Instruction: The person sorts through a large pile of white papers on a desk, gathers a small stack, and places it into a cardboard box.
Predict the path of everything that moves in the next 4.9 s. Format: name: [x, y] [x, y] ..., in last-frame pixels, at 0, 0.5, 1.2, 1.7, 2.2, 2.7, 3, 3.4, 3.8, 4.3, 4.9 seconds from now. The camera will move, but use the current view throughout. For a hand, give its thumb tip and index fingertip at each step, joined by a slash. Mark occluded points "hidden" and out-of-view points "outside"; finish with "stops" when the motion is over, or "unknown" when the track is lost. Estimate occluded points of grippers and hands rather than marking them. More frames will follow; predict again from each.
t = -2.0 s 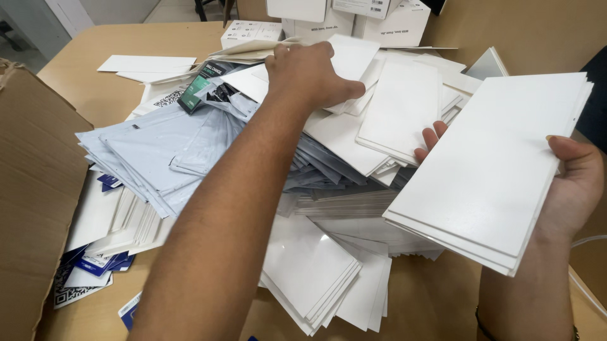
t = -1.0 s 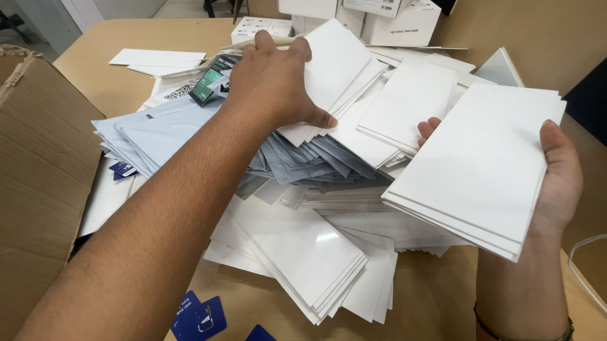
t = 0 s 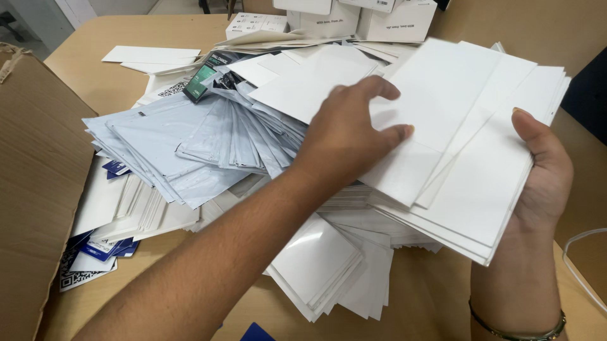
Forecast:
stack of white paper sheets: [479, 166] [484, 162] [472, 168] [474, 167] [475, 165] [473, 165] [473, 163] [480, 172] [457, 158] [412, 163] [324, 219]
few white paper sheets: [441, 118] [489, 152] hidden hidden hidden hidden hidden hidden hidden hidden hidden
few glossy white paper sheets: [318, 83] [318, 83] [321, 82] [317, 86] [316, 86] [304, 75] [301, 51] [429, 132] [457, 154] hidden hidden
left hand: [406, 130]/[388, 94] [463, 174]/[441, 130] [348, 103]/[314, 81] [330, 110]/[287, 51] [330, 112]/[289, 80] [302, 82]/[272, 50] [301, 35]/[261, 7] [402, 120]/[373, 79] [426, 147]/[401, 111] [305, 209]/[310, 193] [238, 245]/[239, 225]
right hand: [531, 117]/[498, 93] [541, 119]/[498, 86] [516, 123]/[448, 111] [519, 123]/[450, 112] [515, 121]/[453, 112] [510, 122]/[454, 106] [513, 122]/[449, 103] [508, 125]/[482, 100] [482, 154]/[472, 151] [411, 188]/[405, 185] [408, 223]/[400, 201]

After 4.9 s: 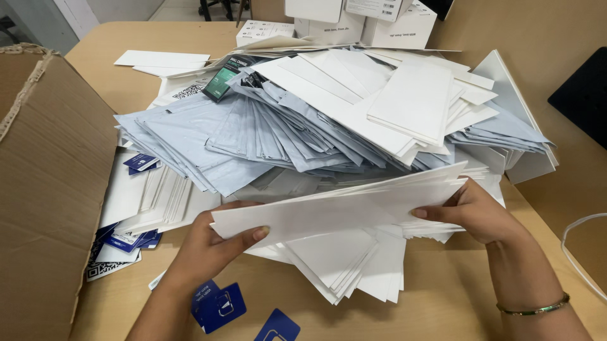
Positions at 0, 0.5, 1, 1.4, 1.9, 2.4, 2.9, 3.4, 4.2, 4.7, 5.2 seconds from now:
stack of white paper sheets: [341, 208] [324, 212] [318, 216] [316, 216] [317, 222] [320, 223] [323, 204] [397, 203] [392, 201] [393, 206] [413, 193]
left hand: [262, 232]/[260, 214] [249, 219]/[256, 200] [216, 208]/[224, 192] [219, 203]/[236, 210] [222, 201]/[240, 203] [276, 226]/[246, 189] [268, 215]/[240, 201] [282, 210]/[288, 229] [195, 239]/[249, 184] [193, 256]/[263, 199] [272, 247]/[309, 214]
right hand: [421, 213]/[413, 192] [408, 190]/[388, 181] [414, 183]/[391, 179] [418, 184]/[395, 192] [415, 185]/[392, 197] [418, 189]/[395, 202] [444, 188]/[414, 189] [454, 242]/[400, 108] [460, 153]/[418, 122] [476, 161]/[427, 136] [478, 154]/[444, 137]

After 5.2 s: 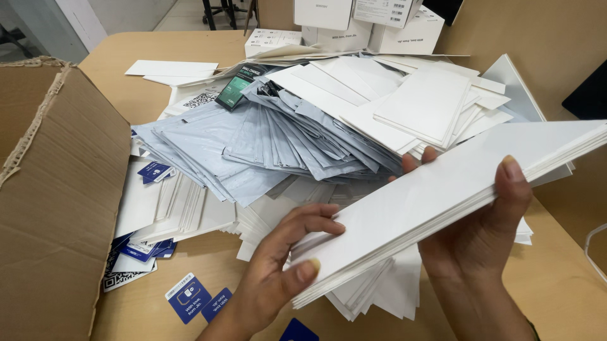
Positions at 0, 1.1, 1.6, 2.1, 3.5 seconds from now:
stack of white paper sheets: [441, 204] [269, 111] outside outside outside
left hand: [303, 261]/[332, 225] [153, 226]/[192, 97] outside outside outside
right hand: [510, 166]/[464, 146] [332, 129]/[291, 79] outside outside outside

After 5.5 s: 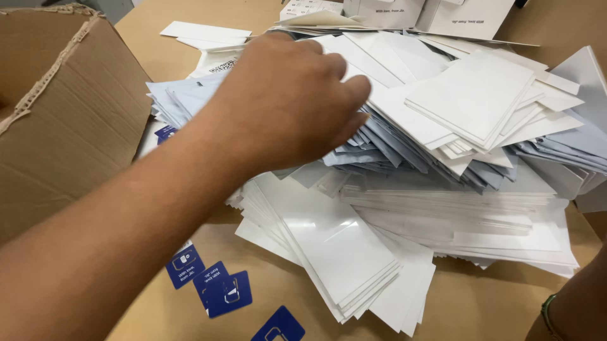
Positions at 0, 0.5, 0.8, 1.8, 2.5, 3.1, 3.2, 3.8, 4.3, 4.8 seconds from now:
stack of white paper sheets: [469, 99] [480, 98] [467, 103] [437, 103] [523, 121] [554, 144] [557, 145] [525, 140] [550, 108] [526, 143]
few white paper sheets: hidden hidden hidden hidden hidden [456, 110] [445, 111] [414, 81] [483, 105] [504, 137]
left hand: [358, 119]/[334, 101] [506, 142]/[454, 98] [473, 144]/[437, 103] [414, 146]/[386, 65] [489, 86]/[490, 55] [454, 149]/[416, 97] [442, 148]/[408, 91] [399, 88]/[369, 41] [504, 146]/[500, 152] [483, 158]/[460, 77]
right hand: [600, 154]/[588, 135] [566, 85]/[537, 75] outside/[543, 86] outside/[543, 107] [579, 122]/[530, 103] [590, 133]/[560, 118] [588, 132]/[560, 119] [533, 140]/[518, 121] [601, 134]/[540, 103] [557, 137]/[518, 114]

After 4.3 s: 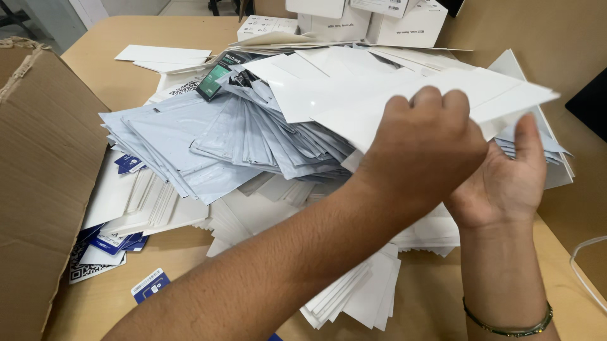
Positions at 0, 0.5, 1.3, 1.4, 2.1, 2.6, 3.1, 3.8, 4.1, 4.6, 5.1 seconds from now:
stack of white paper sheets: [474, 102] [458, 136] [484, 130] [504, 125] [545, 128] [532, 129] [507, 133] [458, 141] [443, 142] [444, 138] [442, 157]
few white paper sheets: [417, 104] [444, 131] hidden hidden hidden hidden hidden hidden hidden hidden hidden
few white paper sheets: hidden hidden [399, 93] [399, 93] [423, 82] [439, 101] [366, 111] [336, 99] [312, 66] [336, 72] [396, 87]
left hand: [440, 140]/[436, 146] [425, 152]/[397, 79] [395, 84]/[374, 66] [378, 89]/[355, 71] [433, 112]/[384, 78] [451, 140]/[416, 112] [346, 158]/[340, 99] [320, 139]/[300, 48] [298, 106]/[256, 14] [339, 57]/[282, 25] [370, 52]/[311, 31]
right hand: [521, 121]/[469, 97] [490, 126]/[456, 108] [516, 115]/[494, 105] [538, 110]/[510, 98] [592, 116]/[546, 93] [573, 113]/[538, 101] [546, 115]/[521, 98] [496, 116]/[475, 98] [479, 117]/[459, 99] [483, 120]/[462, 101] [509, 118]/[470, 98]

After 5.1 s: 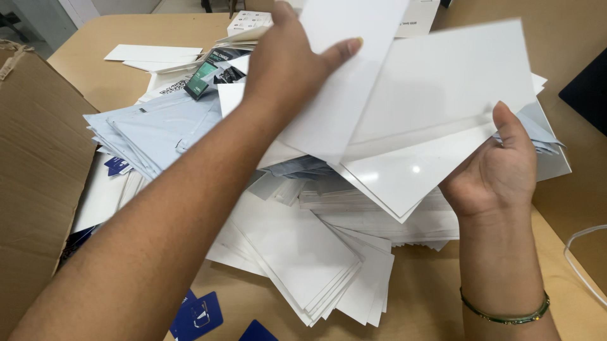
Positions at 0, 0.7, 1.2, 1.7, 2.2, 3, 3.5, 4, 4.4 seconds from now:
stack of white paper sheets: [432, 152] [445, 134] [473, 126] [474, 126] [442, 131] [455, 130] [444, 134] [451, 132] [441, 137]
few white paper sheets: [379, 81] [436, 129] hidden hidden hidden hidden hidden hidden hidden
white paper sheet: [305, 114] [305, 114] [322, 106] [323, 103] [328, 55] [443, 132] hidden hidden hidden
few white paper sheets: hidden hidden [323, 143] [323, 143] [323, 143] [323, 143] [328, 108] [313, 89] [291, 68]
left hand: [352, 45]/[292, 24] [439, 122]/[388, 107] [345, 124]/[312, 80] [333, 147]/[313, 65] [325, 34]/[326, 24] [355, 129]/[353, 96] [315, 160]/[308, 86] [310, 136]/[287, 59] [289, 83]/[254, 16]
right hand: [498, 110]/[459, 90] [480, 107]/[451, 95] [508, 106]/[489, 101] [509, 109]/[488, 103] [462, 116]/[451, 108] [469, 122]/[466, 112] [463, 123]/[458, 118] [481, 114]/[466, 107] [463, 122]/[450, 116]

